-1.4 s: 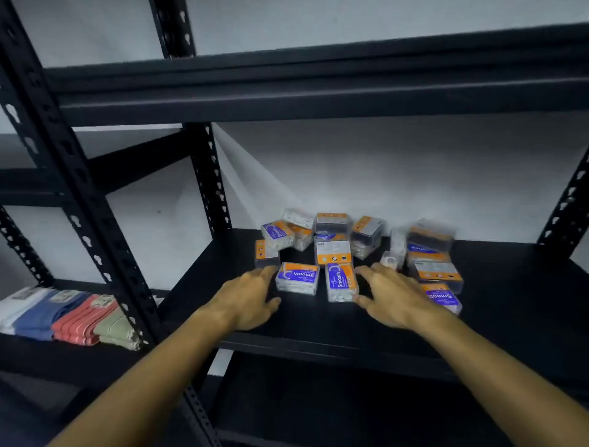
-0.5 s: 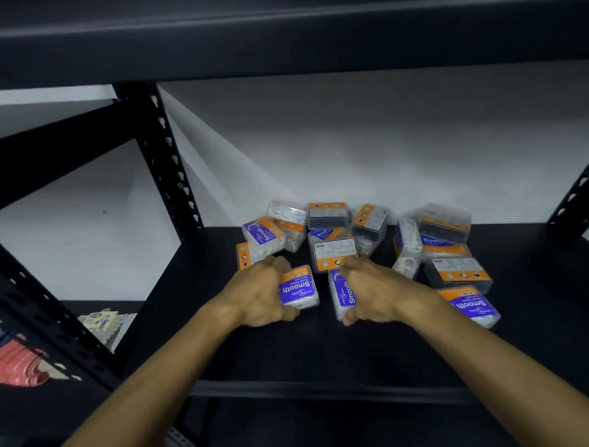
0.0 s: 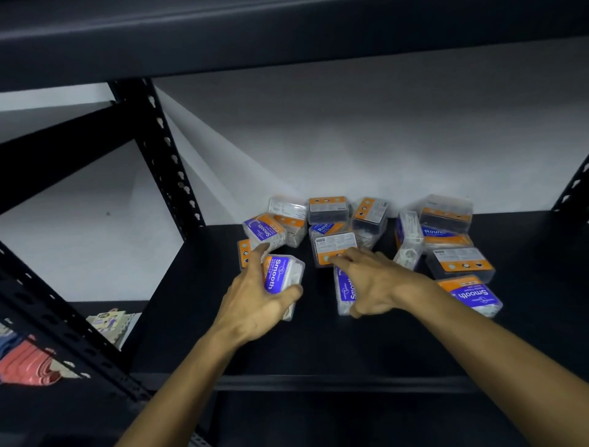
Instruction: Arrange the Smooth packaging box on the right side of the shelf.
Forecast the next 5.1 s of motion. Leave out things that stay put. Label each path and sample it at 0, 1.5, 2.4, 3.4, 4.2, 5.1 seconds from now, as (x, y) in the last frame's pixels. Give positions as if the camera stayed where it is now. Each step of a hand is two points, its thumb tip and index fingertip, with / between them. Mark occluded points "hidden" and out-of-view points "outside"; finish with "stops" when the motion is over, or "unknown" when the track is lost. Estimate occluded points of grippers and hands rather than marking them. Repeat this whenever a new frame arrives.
purple Smooth floss box: (283, 283) (484, 323) (489, 300) (497, 302) (495, 308) (495, 308)
purple Smooth floss box: (347, 290) (572, 314) (572, 303) (583, 304) outside outside
purple Smooth floss box: (473, 296) (473, 296) (473, 296) (473, 296) (454, 283) (448, 271)
blue Round floss box: (408, 257) (408, 257) (408, 257) (408, 257) (400, 262) (382, 262)
left hand: (301, 287)/(272, 242) (486, 326)/(457, 306) (489, 305)/(449, 275) (501, 307)/(450, 274) (408, 273)/(381, 261) (390, 271)/(368, 255)
right hand: (348, 312)/(327, 253) (535, 321)/(541, 283) (557, 308)/(546, 271) (556, 314)/(556, 260) (429, 268)/(475, 276) (419, 273)/(457, 258)

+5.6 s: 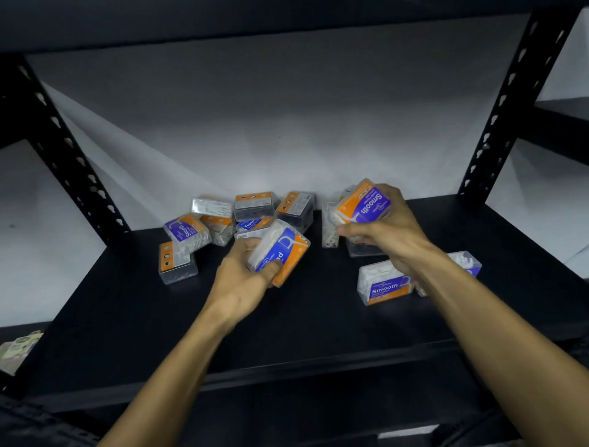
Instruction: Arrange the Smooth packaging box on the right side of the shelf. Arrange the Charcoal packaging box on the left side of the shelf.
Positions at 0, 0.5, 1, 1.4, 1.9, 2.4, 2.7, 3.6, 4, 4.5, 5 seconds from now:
purple Smooth floss box: (363, 206) (357, 224) (376, 240) (370, 254) stops
blue Round floss box: (279, 252) (255, 294) (248, 300) stops
black Charcoal floss box: (177, 262) (177, 262) (177, 262) (177, 262) (177, 262) (177, 262) (177, 262) (177, 262) (177, 262) (175, 254) (164, 251)
black Charcoal floss box: (259, 245) (259, 245) (259, 245) (259, 245) (259, 245) (259, 245) (259, 245) (259, 245) (251, 246) (250, 242) (247, 230)
left hand: (281, 263)/(270, 247) (245, 302)/(250, 269) (243, 310)/(241, 270) (244, 306)/(242, 270) (240, 304)/(241, 269) (239, 303)/(240, 268) (242, 303)/(245, 268) (194, 278)/(185, 264) (181, 267)/(133, 251) (204, 258)/(154, 258) (182, 273)/(148, 245)
right hand: (334, 230)/(357, 197) (354, 232)/(369, 180) (390, 242)/(360, 218) (385, 252)/(354, 238) (375, 256)/(356, 245) (375, 258)/(356, 247) (377, 257)/(357, 245) (284, 237)/(271, 225) (249, 263)/(239, 219) (244, 261)/(236, 221) (232, 226)/(231, 204)

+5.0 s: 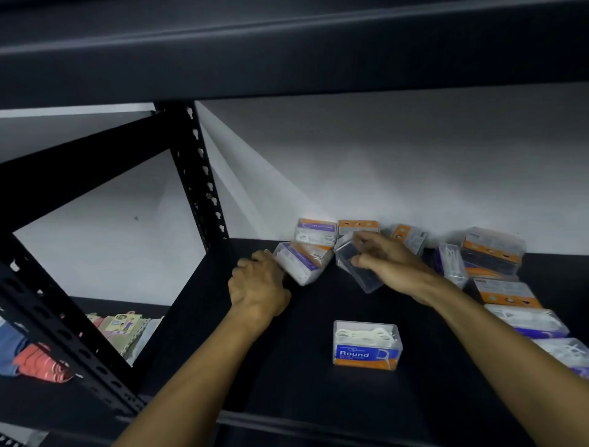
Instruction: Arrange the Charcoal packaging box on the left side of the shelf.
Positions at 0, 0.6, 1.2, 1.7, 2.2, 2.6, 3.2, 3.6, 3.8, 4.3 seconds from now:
black Charcoal floss box: (271, 270) (264, 266) (221, 304) (216, 339) (219, 331) (220, 328) (221, 325) stops
black Charcoal floss box: (360, 264) (348, 258) (295, 281) (286, 303) (283, 308) (275, 322) (272, 323) (273, 322) (273, 321) (278, 329)
purple Smooth floss box: (298, 263) (298, 263) (298, 263) (298, 263) (298, 263) (298, 263) (298, 263) (298, 263) (298, 263) (292, 280)
left hand: (283, 295)/(254, 260) (268, 255)/(253, 257) (219, 318)/(226, 288) (193, 336)/(244, 315) (218, 327)/(207, 313) (202, 323)/(228, 302) (206, 319)/(231, 294) (208, 319)/(231, 291) (207, 323)/(229, 286) (215, 280)/(237, 248)
right hand: (348, 258)/(347, 233) (345, 223)/(325, 238) (277, 286)/(283, 277) (273, 316)/(273, 285) (274, 321)/(274, 297) (260, 334)/(261, 309) (255, 335)/(255, 314) (256, 333)/(256, 307) (255, 336)/(258, 301) (278, 275)/(290, 256)

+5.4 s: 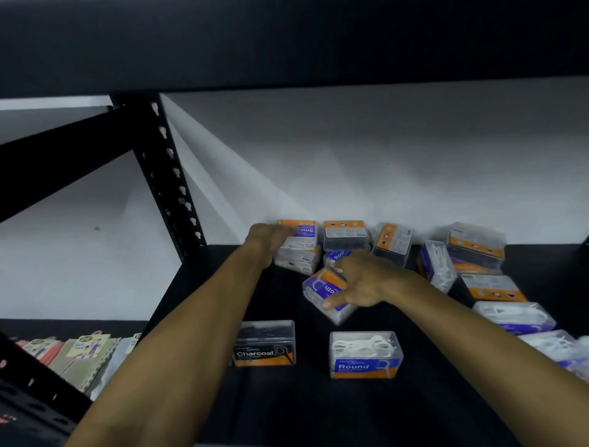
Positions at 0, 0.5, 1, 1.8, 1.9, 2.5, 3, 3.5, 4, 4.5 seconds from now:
purple Smooth floss box: (329, 294) (329, 297) (329, 300) (514, 216) (553, 224) outside (581, 318) (578, 319) (583, 321) (586, 320)
purple Smooth floss box: (298, 233) (259, 223) (261, 234) (391, 224) (424, 224) (551, 248) (552, 245) (573, 260) (571, 284) (574, 289)
left hand: (302, 233)/(292, 238) (262, 211)/(256, 211) (262, 210)/(257, 213) (382, 206)/(387, 214) (421, 212)/(407, 213) (538, 242)/(520, 224) (545, 243)/(520, 222) (571, 263)/(551, 235) (572, 288)/(554, 272) (574, 291)/(554, 277)

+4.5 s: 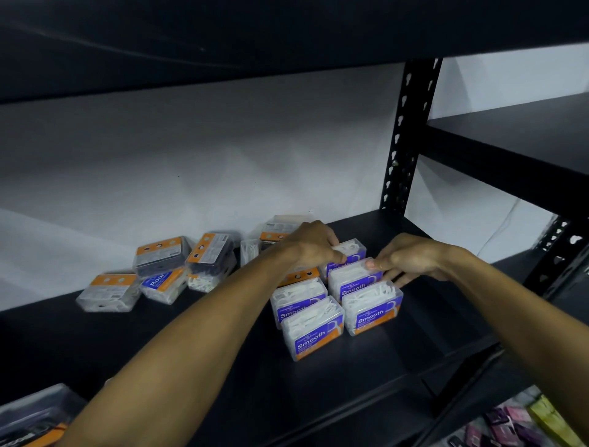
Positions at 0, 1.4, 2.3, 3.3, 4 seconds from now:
purple Smooth floss box: (345, 255) hidden (333, 262) stops
black Charcoal floss box: (279, 232) (276, 222) (212, 226) (176, 235) outside
black Charcoal floss box: (299, 276) (299, 276) (288, 271) (286, 263) (160, 288)
left hand: (346, 257)/(339, 248) (276, 238)/(274, 207) (221, 223)/(215, 215) (159, 226)/(195, 225) (19, 297)/(25, 282)
right hand: (364, 265)/(368, 275) (306, 249)/(307, 252) (304, 274)/(281, 262) (282, 265)/(272, 242) (150, 288)/(128, 265)

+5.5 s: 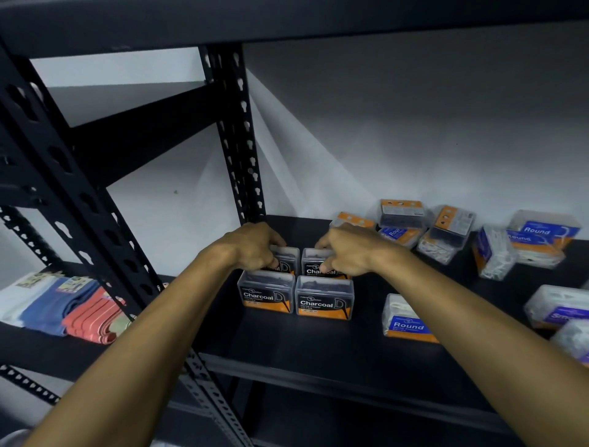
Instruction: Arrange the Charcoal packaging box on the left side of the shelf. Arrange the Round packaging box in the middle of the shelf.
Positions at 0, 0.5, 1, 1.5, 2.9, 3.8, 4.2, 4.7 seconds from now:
black Charcoal floss box: (402, 213) (402, 213) (406, 211) (411, 210) (309, 182) (331, 188) (343, 197) (338, 197)
blue Round floss box: (353, 223) (353, 223) (353, 223) (353, 223) (348, 228) (386, 205) (414, 209) (423, 218)
left hand: (275, 262)/(287, 249) (280, 260)/(284, 239) (314, 213)/(314, 209) (403, 216)/(396, 192) (313, 175)/(316, 180) (320, 177)/(312, 175) (334, 199)/(329, 190) (329, 177)/(330, 186)
right hand: (318, 269)/(314, 247) (317, 269)/(314, 238) (366, 223)/(362, 211) (449, 232)/(441, 222) (334, 236)/(345, 220) (393, 203)/(380, 193) (426, 189)/(411, 196) (430, 188)/(426, 203)

